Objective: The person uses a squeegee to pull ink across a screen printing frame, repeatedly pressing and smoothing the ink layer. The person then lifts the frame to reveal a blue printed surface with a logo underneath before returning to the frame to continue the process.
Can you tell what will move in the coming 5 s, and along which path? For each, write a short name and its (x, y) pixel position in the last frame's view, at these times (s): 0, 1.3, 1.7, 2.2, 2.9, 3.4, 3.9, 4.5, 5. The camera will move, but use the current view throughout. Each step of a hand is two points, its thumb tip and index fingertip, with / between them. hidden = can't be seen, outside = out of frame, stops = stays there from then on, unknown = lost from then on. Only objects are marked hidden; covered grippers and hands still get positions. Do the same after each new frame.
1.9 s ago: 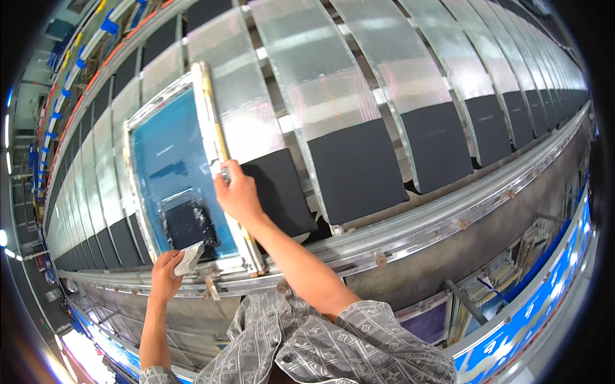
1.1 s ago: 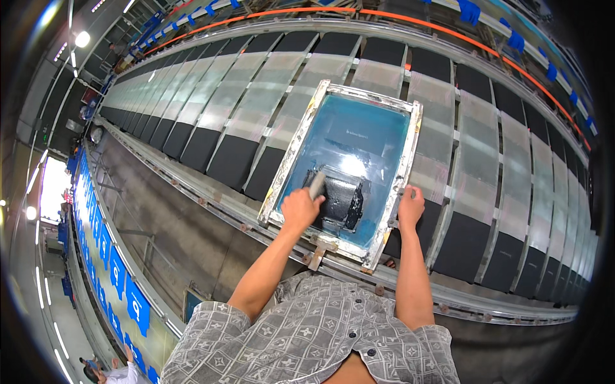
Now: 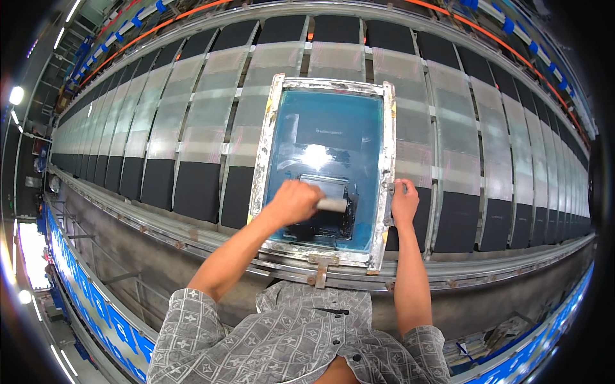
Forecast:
metal printing frame with blue screen: (324, 165) (264, 164) (267, 161) (261, 162) (217, 159) (221, 159) (216, 159) (183, 154) (183, 157)
small grey squeegee: (325, 204) (258, 179) (254, 216) (244, 229) (201, 191) (205, 212) (202, 195) (167, 204) (170, 175)
left hand: (314, 208)/(320, 201) (248, 182)/(253, 176) (244, 215)/(250, 209) (231, 237)/(241, 222) (197, 195)/(199, 189) (196, 211)/(202, 205) (193, 206)/(200, 191) (161, 213)/(165, 202) (164, 179)/(168, 174)
right hand: (398, 180)/(399, 182) (332, 173)/(336, 175) (336, 172)/(340, 174) (327, 165)/(330, 167) (270, 165)/(275, 167) (273, 168)/(277, 171) (268, 163)/(273, 165) (222, 160)/(227, 162) (221, 164)/(224, 167)

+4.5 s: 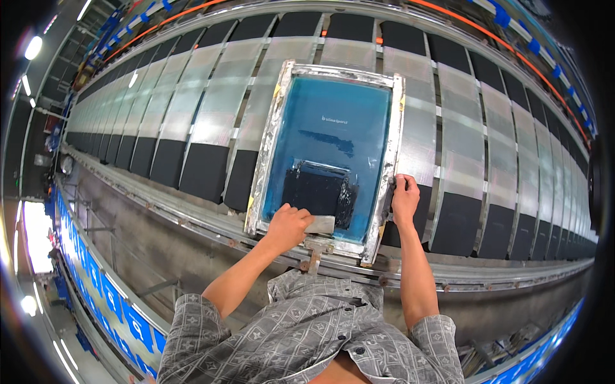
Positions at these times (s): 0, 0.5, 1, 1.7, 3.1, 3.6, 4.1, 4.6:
metal printing frame with blue screen: (329, 157) (327, 160) (326, 160) (272, 147) (256, 142) (225, 141) stops
small grey squeegee: (314, 224) (322, 185) (319, 179) (254, 211) (233, 206) (202, 185) (207, 187) (216, 154)
left hand: (300, 234)/(311, 221) (310, 189)/(318, 183) (309, 189)/(318, 180) (244, 220)/(252, 206) (221, 214)/(230, 201) (195, 185)/(203, 184) (203, 183)/(207, 182) (208, 158)/(211, 152)
right hand: (400, 176)/(397, 177) (396, 180)/(392, 182) (396, 177)/(394, 178) (338, 165)/(338, 167) (318, 151)/(319, 154) (277, 151)/(281, 153) stops

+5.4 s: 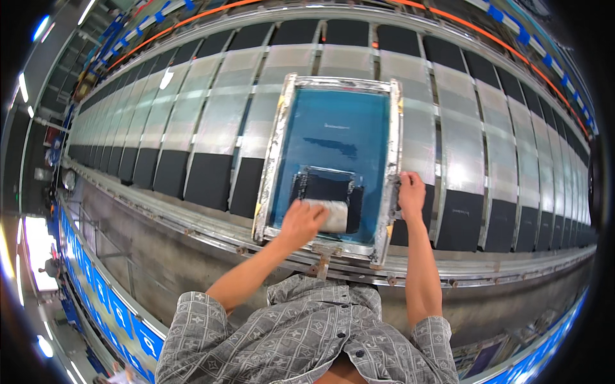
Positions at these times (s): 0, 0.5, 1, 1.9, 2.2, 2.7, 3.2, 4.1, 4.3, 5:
metal printing frame with blue screen: (332, 165) (275, 154) (274, 159) (266, 155) (224, 151) (228, 153) (226, 153) (191, 147) (195, 151) (196, 151)
small grey squeegee: (326, 215) (262, 207) (269, 170) (250, 214) (211, 197) (220, 164) (217, 175) (176, 191) (177, 181) (182, 162)
left hand: (313, 220)/(326, 210) (255, 217)/(260, 205) (261, 175)/(265, 169) (237, 223)/(246, 209) (203, 205)/(208, 195) (213, 166)/(216, 161) (208, 177)/(211, 172) (172, 194)/(174, 189) (173, 182)/(175, 179) (178, 165)/(179, 160)
right hand: (405, 173)/(403, 175) (343, 166)/(343, 169) (338, 168)/(340, 170) (331, 157)/(333, 161) (275, 159)/(279, 160) (278, 159)/(283, 163) (277, 159)/(284, 162) (227, 153)/(232, 155) (231, 155)/(236, 157) (232, 157)/(236, 158)

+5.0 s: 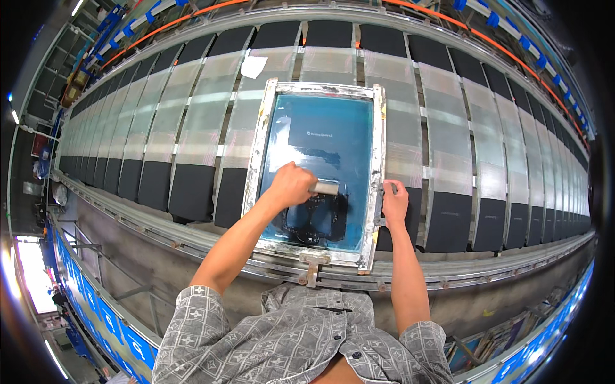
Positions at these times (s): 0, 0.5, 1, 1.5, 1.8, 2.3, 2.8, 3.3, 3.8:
metal printing frame with blue screen: (318, 171) (279, 159) (261, 162) (260, 163) (259, 164) (215, 153) (213, 157) stops
small grey squeegee: (318, 188) (270, 218) (253, 195) (250, 223) (252, 176) (202, 208) (200, 179) (197, 210) (196, 202)
left hand: (309, 192)/(312, 186) (259, 225)/(268, 214) (245, 197)/(247, 191) (237, 221)/(246, 217) (242, 180)/(250, 174) (194, 214)/(201, 203) (195, 181)/(198, 176) (191, 212)/(195, 207) (190, 212)/(194, 196)
right hand: (386, 182)/(386, 183) (347, 172)/(350, 172) (322, 176)/(327, 175) (321, 177)/(325, 176) (321, 172)/(325, 170) (268, 165)/(272, 165) (261, 165)/(266, 167) (259, 165)/(266, 168) (259, 156)/(264, 157)

